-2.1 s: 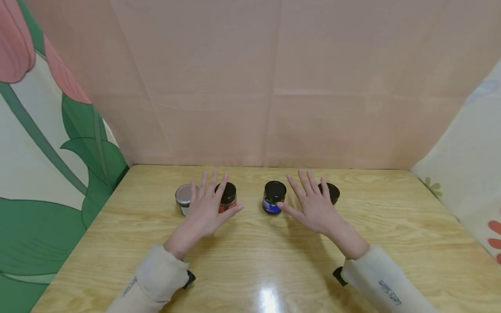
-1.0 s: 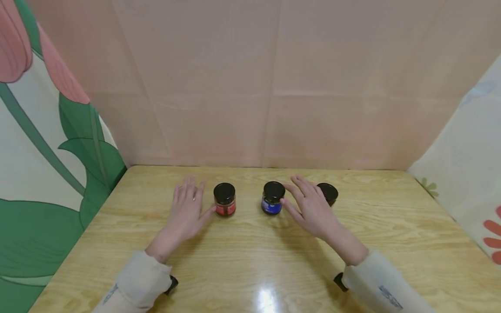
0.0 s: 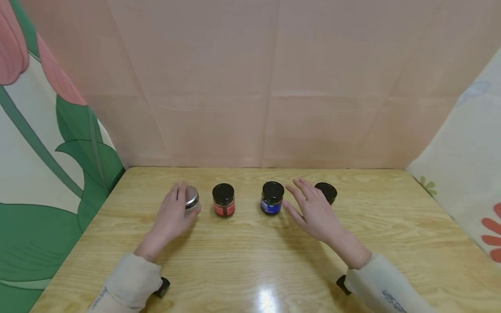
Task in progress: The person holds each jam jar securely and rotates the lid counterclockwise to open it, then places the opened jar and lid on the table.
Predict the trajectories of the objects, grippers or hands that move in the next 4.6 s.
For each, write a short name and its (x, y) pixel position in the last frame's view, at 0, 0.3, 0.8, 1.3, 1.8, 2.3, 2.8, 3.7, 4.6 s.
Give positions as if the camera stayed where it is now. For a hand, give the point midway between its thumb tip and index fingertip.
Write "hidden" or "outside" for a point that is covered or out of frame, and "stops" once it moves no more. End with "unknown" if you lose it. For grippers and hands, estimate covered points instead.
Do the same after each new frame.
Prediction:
glass jam jar with white label: (189, 204) (189, 204) (189, 204) (189, 204) (188, 205) (187, 202) (189, 203) (199, 206) (216, 214)
silver jar lid: (187, 196) (187, 196) (187, 195) (186, 195) (186, 195) (184, 192) (186, 193) (198, 197) (218, 205)
left hand: (201, 196) (196, 195) (197, 199) (197, 200) (196, 200) (195, 197) (197, 197) (209, 201) (228, 210)

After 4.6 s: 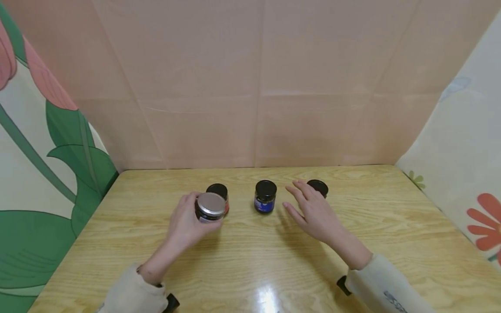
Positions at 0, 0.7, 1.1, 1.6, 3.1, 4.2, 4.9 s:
glass jam jar with white label: (209, 213) (227, 217) (236, 219) (248, 222) (259, 219) stops
silver jar lid: (211, 204) (231, 211) (241, 213) (252, 216) (263, 212) stops
left hand: (221, 210) (240, 216) (249, 218) (260, 221) (273, 218) (276, 217) (275, 223)
right hand: (295, 197) (294, 198) (294, 199) (290, 204) (272, 207) stops

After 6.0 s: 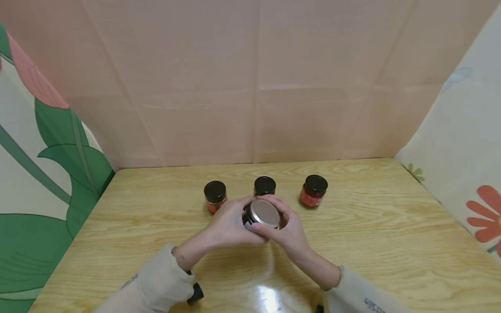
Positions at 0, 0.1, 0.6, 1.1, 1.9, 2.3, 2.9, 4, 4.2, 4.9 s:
right hand: (265, 212) (265, 212) (265, 214) (265, 216) (268, 211) (271, 210) (271, 210) (270, 216) (270, 216) (282, 207)

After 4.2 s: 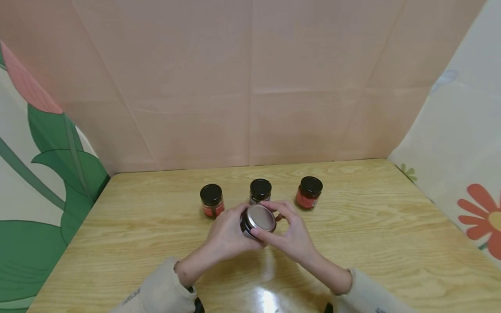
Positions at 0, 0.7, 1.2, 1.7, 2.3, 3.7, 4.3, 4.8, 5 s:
glass jam jar with white label: (254, 224) (254, 224) (248, 222) (241, 221) (229, 221) (192, 215) (181, 211) (180, 212) (177, 210)
silver jar lid: (261, 218) (265, 208) (276, 207) (275, 212) (266, 217) (229, 245) (211, 249) (202, 246) (196, 245)
left hand: (269, 228) (269, 226) (264, 223) (258, 222) (245, 220) (208, 213) (196, 208) (190, 207) (189, 207)
right hand: (266, 218) (278, 209) (287, 202) (287, 204) (278, 206) (241, 232) (223, 240) (215, 236) (210, 237)

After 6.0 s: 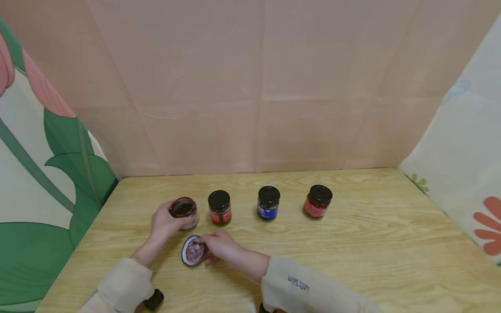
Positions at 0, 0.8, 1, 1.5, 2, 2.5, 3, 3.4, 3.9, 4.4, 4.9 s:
right hand: (207, 243) (206, 243) (207, 243) (211, 239) (216, 236) (225, 234) (234, 232) (241, 227) (253, 222) (267, 220) (274, 219)

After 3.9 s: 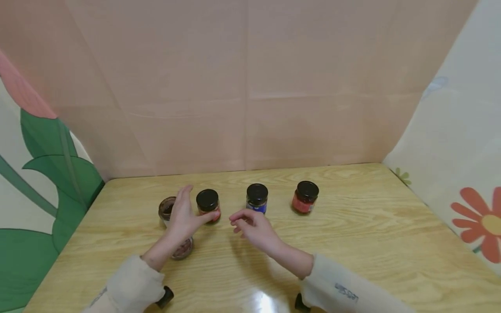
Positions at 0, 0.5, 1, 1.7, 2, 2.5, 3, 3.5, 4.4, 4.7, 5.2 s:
red-label jam jar with black lid: (208, 206) (208, 206) (209, 206) (209, 207) (209, 207) (212, 204) (216, 205) (226, 208) (239, 208) (241, 209) (243, 212)
left hand: (213, 197) (217, 198) (218, 199) (220, 207) (222, 209) (224, 205) (229, 206) (239, 211) (251, 214) (254, 215) (256, 219)
right hand: (242, 220) (255, 218) (262, 216) (265, 210) (267, 211) (266, 211) (255, 204) (247, 202) (243, 200) (245, 197) (246, 202)

